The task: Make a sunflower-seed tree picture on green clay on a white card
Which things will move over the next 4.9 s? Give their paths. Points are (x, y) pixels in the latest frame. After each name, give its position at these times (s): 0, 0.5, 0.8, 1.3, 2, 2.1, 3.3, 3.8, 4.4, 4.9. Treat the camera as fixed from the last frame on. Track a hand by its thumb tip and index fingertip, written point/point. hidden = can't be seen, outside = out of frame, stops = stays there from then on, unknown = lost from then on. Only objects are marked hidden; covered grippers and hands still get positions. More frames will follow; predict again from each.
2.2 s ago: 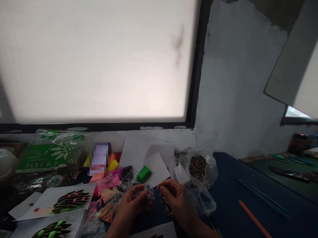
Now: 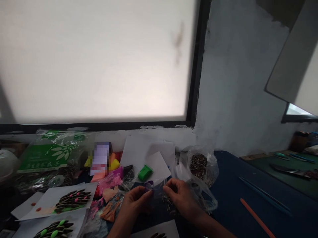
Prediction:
small clear bag of purple clay: (153, 191) (152, 188) (146, 186) stops
left hand: (153, 190)/(150, 193) (149, 183)/(144, 185) (147, 183)/(138, 178) (150, 195)/(151, 194) (148, 199)/(151, 199) stops
right hand: (163, 185)/(166, 194) (167, 192)/(165, 193) (168, 196)/(172, 208) (168, 207)/(167, 210) (173, 227)/(167, 229) (173, 230)/(167, 230) outside outside outside outside

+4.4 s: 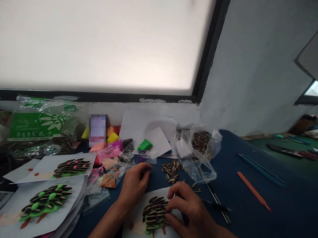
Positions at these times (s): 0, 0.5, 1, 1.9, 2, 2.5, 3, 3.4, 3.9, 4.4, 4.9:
left hand: (149, 169)/(152, 170) (149, 170)/(152, 170) (149, 169)/(152, 170) (149, 170)/(152, 170) (150, 170)/(152, 170) (149, 170)/(152, 171) (149, 168)/(151, 167) (137, 180)/(143, 180) (136, 190)/(139, 189) (133, 194)/(135, 193) (131, 191)/(134, 194)
right hand: (171, 209)/(169, 213) (168, 211)/(167, 215) (167, 212)/(167, 215) (171, 209)/(168, 214) (171, 210)/(168, 215) (175, 204)/(168, 206) (178, 191)/(167, 193) (176, 191)/(164, 188) (177, 188)/(163, 182) (172, 188)/(165, 188) (173, 185)/(165, 184)

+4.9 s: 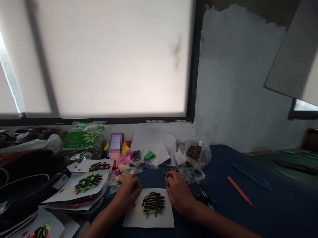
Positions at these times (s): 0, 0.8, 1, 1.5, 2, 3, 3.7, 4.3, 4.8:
white card with sunflower seeds on green clay: (150, 206) (150, 206) (150, 206) (150, 206) (150, 206) (150, 206) (150, 206) (150, 206) (149, 183)
left hand: (137, 188)/(139, 191) (135, 173)/(142, 173) (135, 171)/(142, 172) (142, 174)/(142, 178) (135, 180)/(137, 183) (137, 174)/(141, 172) (138, 174)/(142, 168) (138, 174)/(140, 175) (134, 175)/(138, 175)
right hand: (170, 184)/(164, 185) (169, 175)/(163, 174) (170, 173)/(166, 176) (169, 168)/(167, 171) (161, 176)/(162, 180) (163, 173)/(160, 174) (154, 164)/(157, 162) (159, 173)/(160, 177) (161, 171)/(159, 173)

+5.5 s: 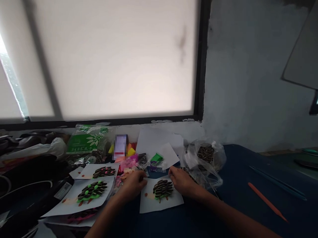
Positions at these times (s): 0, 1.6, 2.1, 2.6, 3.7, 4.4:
white card with sunflower seeds on green clay: (160, 192) (115, 159) (99, 168) stops
small clear bag of peach clay: (128, 171) (128, 171) hidden hidden hidden (153, 178)
right hand: (172, 176)/(168, 177) (124, 153)/(126, 153) (110, 159)/(114, 156) (128, 160)/(125, 159) (162, 168)/(163, 164) (158, 164)/(157, 174)

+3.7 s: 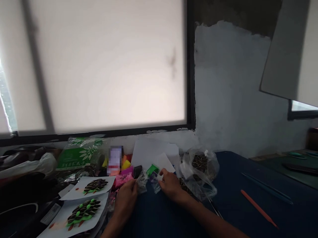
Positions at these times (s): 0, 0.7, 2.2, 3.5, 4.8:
left hand: (135, 181)/(140, 182) (149, 178)/(148, 177) (148, 187)/(149, 185) (146, 183)/(145, 187) (152, 191)/(151, 188)
right hand: (158, 180)/(158, 176) (153, 176)/(152, 187) (154, 186)/(156, 191) (153, 191)/(156, 196) (159, 180)/(157, 190)

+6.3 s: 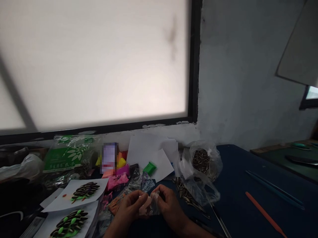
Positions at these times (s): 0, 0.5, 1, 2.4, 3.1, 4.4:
small clear bag of peach clay: (149, 206) (147, 207) (148, 209) (149, 207) (147, 207) (150, 181)
left hand: (148, 193)/(146, 203) (146, 191)/(144, 202) (149, 193)/(147, 207) (147, 193)/(149, 197) (147, 190)/(145, 202) (143, 201)/(150, 195)
right hand: (152, 193)/(152, 200) (150, 197)/(147, 201) (150, 197)/(152, 202) (153, 198)/(148, 200) (151, 195)/(150, 202) (153, 178)/(153, 184)

